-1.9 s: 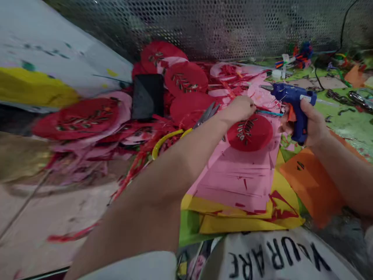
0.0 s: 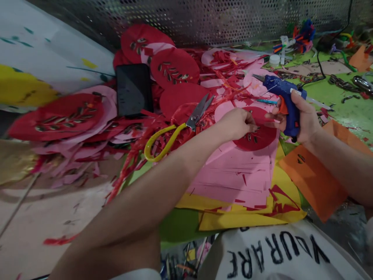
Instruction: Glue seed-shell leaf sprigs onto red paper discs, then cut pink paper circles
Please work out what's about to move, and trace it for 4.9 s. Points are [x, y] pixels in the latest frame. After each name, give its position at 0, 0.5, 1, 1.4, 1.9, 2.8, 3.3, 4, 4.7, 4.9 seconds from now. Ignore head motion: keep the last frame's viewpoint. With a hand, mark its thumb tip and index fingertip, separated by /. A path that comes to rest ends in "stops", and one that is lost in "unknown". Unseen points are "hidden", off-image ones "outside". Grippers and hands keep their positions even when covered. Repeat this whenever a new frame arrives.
blue hot glue gun: [286, 95] [284, 95] [283, 95] [281, 96] [281, 96] [280, 96] [281, 97] [287, 94] [278, 103] [277, 103]
red paper disc with seed-shell sprig: [256, 130] [256, 130] [254, 128] [254, 128] [254, 128] [254, 128] [253, 128] [251, 139] [251, 151] [250, 150]
left hand: [253, 129]/[252, 130] [246, 129]/[253, 130] [244, 138]/[256, 134] [245, 139]/[259, 134] [245, 141]/[258, 135] [244, 141]/[257, 135] [244, 141]/[257, 133] [251, 184]/[248, 163] [244, 128]/[243, 128] [237, 124]/[239, 125]
right hand: [287, 91]/[279, 102] [287, 92]/[277, 103] [285, 90]/[275, 107] [284, 90]/[275, 107] [283, 92]/[274, 106] [279, 97]/[277, 107] [282, 95]/[270, 104] [288, 92]/[284, 104] [279, 101]/[276, 113] [277, 102]/[274, 114]

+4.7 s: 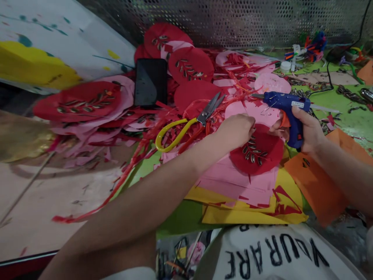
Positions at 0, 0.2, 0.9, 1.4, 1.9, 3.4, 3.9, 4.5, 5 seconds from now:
blue hot glue gun: [289, 107] [287, 106] [284, 107] [290, 94] [295, 92] [312, 84] [303, 80] stops
left hand: [251, 128]/[250, 129] [245, 124]/[246, 125] [233, 121]/[240, 110] [222, 112]/[230, 107] [232, 128]/[246, 130] [236, 138]/[241, 135] [241, 140]/[243, 136] [245, 149]/[241, 149] [246, 149]/[246, 143]
right hand: [289, 105]/[285, 117] [286, 107]/[282, 117] [286, 107]/[282, 117] [305, 98]/[293, 107] [301, 94]/[296, 98] [301, 99]/[307, 94] [319, 119]/[325, 106] [248, 67]/[244, 69] [251, 58]/[248, 61]

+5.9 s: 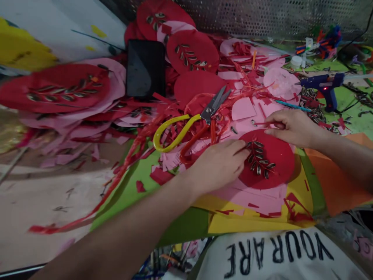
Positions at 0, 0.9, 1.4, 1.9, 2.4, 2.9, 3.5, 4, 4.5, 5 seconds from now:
thin red paper strip: [263, 124] [292, 74] [298, 76] [283, 102] [273, 118] [265, 130] [262, 137] [260, 134] [265, 137] [263, 138]
left hand: [242, 156]/[247, 153] [243, 161]/[252, 156] [255, 134]/[253, 139] [247, 130]/[248, 136] [220, 105]/[224, 110] unknown
right hand: [265, 130]/[261, 128] [291, 81]/[292, 77] [288, 83]/[289, 87] [270, 134]/[272, 138] unknown

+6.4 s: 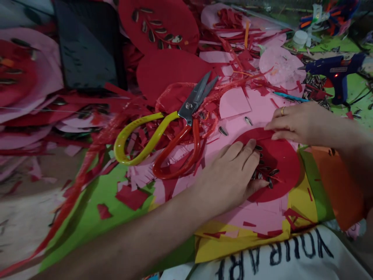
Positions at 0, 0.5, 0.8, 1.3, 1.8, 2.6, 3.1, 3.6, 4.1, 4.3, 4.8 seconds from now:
blue hot glue gun: [335, 69] [335, 69] [335, 69] [335, 69] [335, 69] [334, 69] outside [304, 124] [299, 128] [298, 128] [302, 127]
thin red paper strip: [262, 131] [266, 135] [268, 130] [263, 134] [268, 115] [283, 112] stops
left hand: [263, 179]/[256, 155] [263, 179]/[256, 156] [260, 177]/[256, 158] [259, 176]/[256, 161] [269, 213]/[265, 209] [276, 214]/[279, 176] [275, 210]/[277, 174] stops
right hand: [273, 131]/[269, 133] [280, 125]/[277, 131] [285, 118]/[277, 123] [281, 119]/[275, 125] [285, 110]/[279, 112] [325, 88]/[329, 81] [352, 66]/[368, 64] [298, 144]/[296, 132] [291, 146]/[287, 131] [290, 146]/[287, 132] [293, 144]/[290, 129]

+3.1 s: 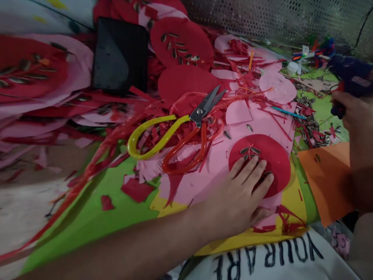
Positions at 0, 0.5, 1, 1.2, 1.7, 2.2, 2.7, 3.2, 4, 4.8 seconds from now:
blue hot glue gun: [351, 75] [298, 133] [294, 136] [294, 136] [297, 135] [294, 136] [296, 134] [298, 132] [304, 130] [304, 127]
right hand: [329, 92]/[340, 92] [289, 148]/[288, 140] [284, 151]/[280, 139] [283, 151]/[281, 140] [285, 150]/[283, 138] [289, 153]/[283, 138] [292, 151]/[285, 137] [294, 149]/[285, 138] [293, 145]/[297, 141] [294, 140]/[294, 137]

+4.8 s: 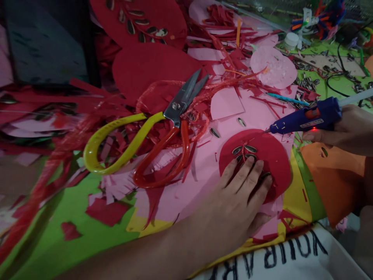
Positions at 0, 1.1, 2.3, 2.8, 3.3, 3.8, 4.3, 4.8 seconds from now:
blue hot glue gun: [310, 117] hidden [322, 69] stops
thin red paper strip: [275, 114] [275, 114] [275, 114] [277, 113] [271, 124] [262, 137] [260, 138] [259, 138]

